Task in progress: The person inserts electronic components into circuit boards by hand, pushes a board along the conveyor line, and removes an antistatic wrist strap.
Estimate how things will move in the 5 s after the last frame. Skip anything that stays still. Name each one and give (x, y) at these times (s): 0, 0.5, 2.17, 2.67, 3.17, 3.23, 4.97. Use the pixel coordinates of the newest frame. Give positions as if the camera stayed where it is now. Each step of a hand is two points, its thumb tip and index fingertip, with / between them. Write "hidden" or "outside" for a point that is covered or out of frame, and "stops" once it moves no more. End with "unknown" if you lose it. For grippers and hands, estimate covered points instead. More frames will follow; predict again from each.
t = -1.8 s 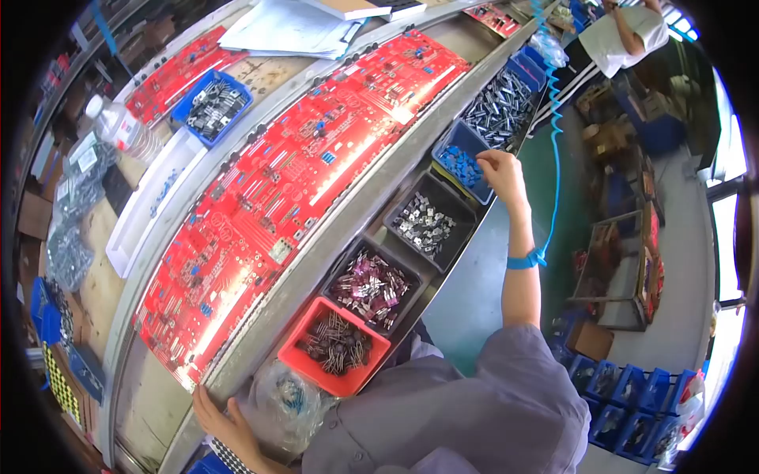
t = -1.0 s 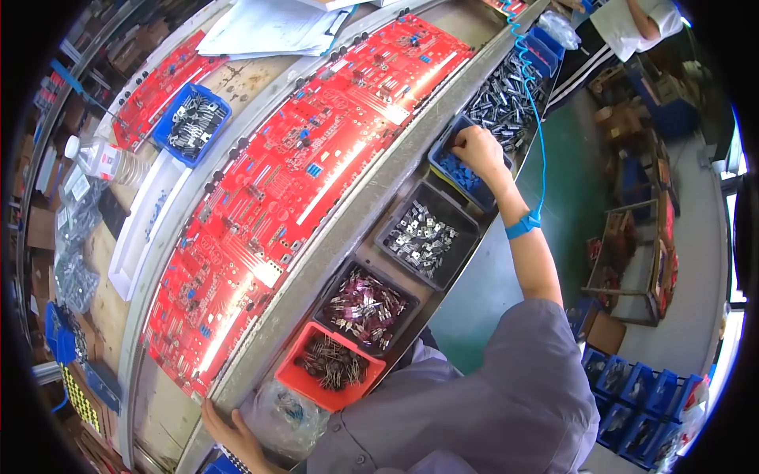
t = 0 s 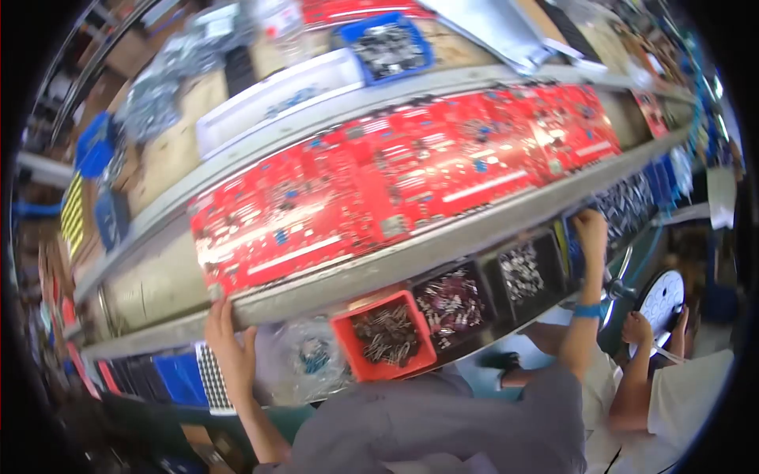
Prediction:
left hand: (249, 331)/(226, 302) (250, 330)/(224, 301) (235, 323)/(219, 303) (234, 323)/(220, 302) unknown
right hand: (574, 218)/(576, 217) (581, 225)/(583, 228) (308, 131)/(306, 128) stops

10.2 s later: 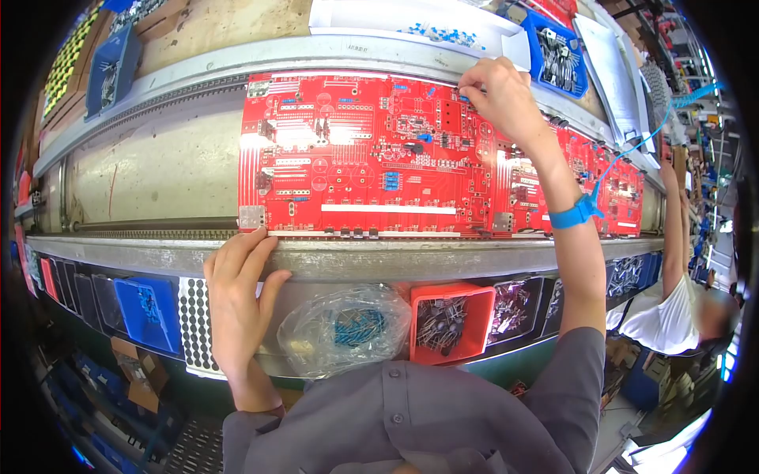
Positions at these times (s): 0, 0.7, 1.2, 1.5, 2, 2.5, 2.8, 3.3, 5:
right hand: (468, 88)/(468, 87) (486, 56)/(484, 53) (486, 49)/(486, 45) (507, 47)/(503, 40) (484, 87)/(473, 80) (460, 117)/(457, 108) (466, 127)/(462, 116) (467, 131)/(465, 124) (461, 135)/(458, 126)

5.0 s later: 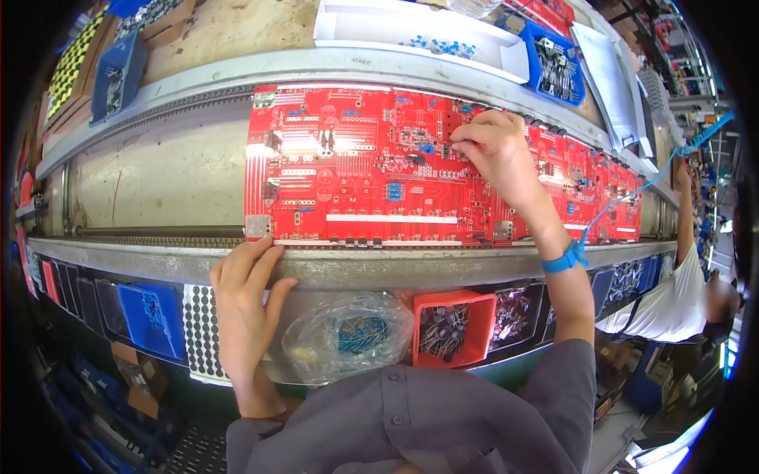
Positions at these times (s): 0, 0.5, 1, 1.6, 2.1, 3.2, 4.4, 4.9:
right hand: (462, 146)/(459, 138) (464, 146)/(463, 141) (490, 45)/(486, 40) (482, 52)/(485, 50) (489, 43)/(481, 32) (448, 131)/(440, 123) (462, 140)/(462, 132) (463, 140)/(464, 132)

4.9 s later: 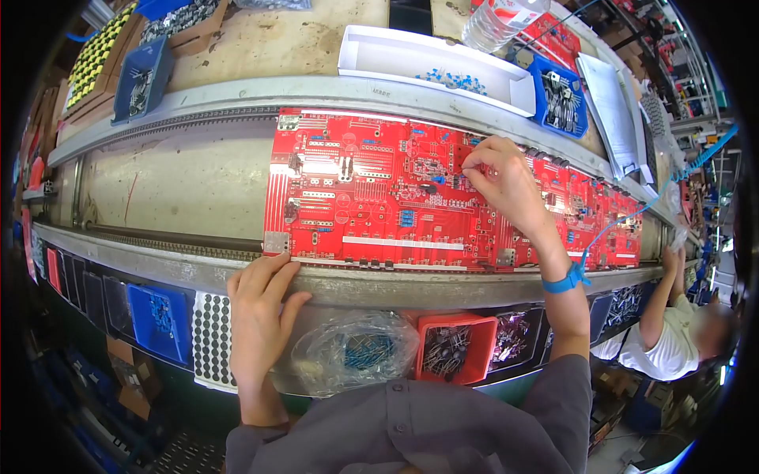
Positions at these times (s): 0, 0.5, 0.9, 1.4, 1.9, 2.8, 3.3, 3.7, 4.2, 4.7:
red circuit board: (384, 192) (384, 192) (384, 192) (384, 192) (389, 188) (402, 186) stops
black component with metal legs: hidden hidden hidden hidden hidden hidden hidden (522, 87) (408, 187) (392, 194)
right hand: (472, 171)/(474, 165) (472, 173)/(472, 165) (468, 175)/(465, 169) (499, 179)/(497, 167) (559, 120)/(566, 121) (548, 117)/(553, 113) (513, 105)/(522, 97) (522, 94)/(524, 90) (422, 194)/(418, 159) (404, 210)/(412, 187)

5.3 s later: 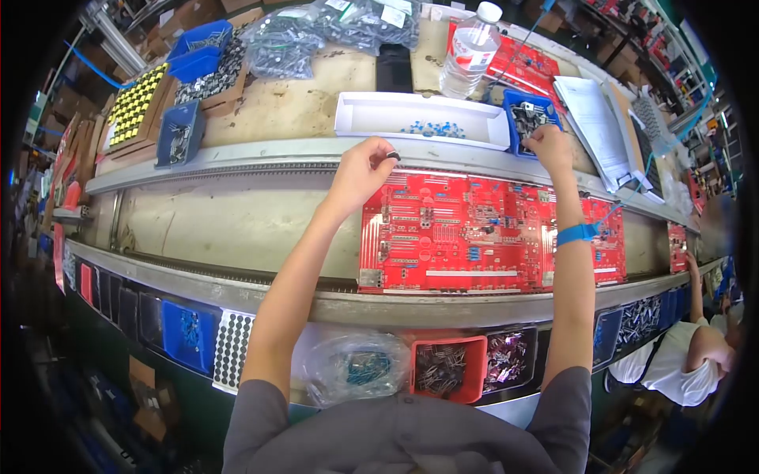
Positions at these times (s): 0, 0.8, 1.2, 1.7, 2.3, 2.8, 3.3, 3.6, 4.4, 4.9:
black component with metal legs: (393, 156) (398, 161) (398, 165) (404, 167) hidden hidden hidden (417, 166) (423, 174) (425, 162)
left hand: (390, 161)/(390, 157) (393, 162)/(393, 157) (396, 169)/(395, 163) (393, 166)/(393, 158) (398, 166)/(394, 157) (422, 188)/(422, 179) (416, 176)/(418, 171) (410, 161)/(413, 158) (422, 182)/(428, 171) (421, 162)/(419, 158)
right hand: (524, 143)/(533, 141) (549, 125)/(548, 117) (457, 153)/(452, 146) (418, 165)/(419, 160) (454, 153)/(456, 145) (554, 126)/(552, 120) (541, 116)/(545, 116) (553, 116)/(553, 115) (517, 117)/(516, 109) (546, 122)/(545, 119)

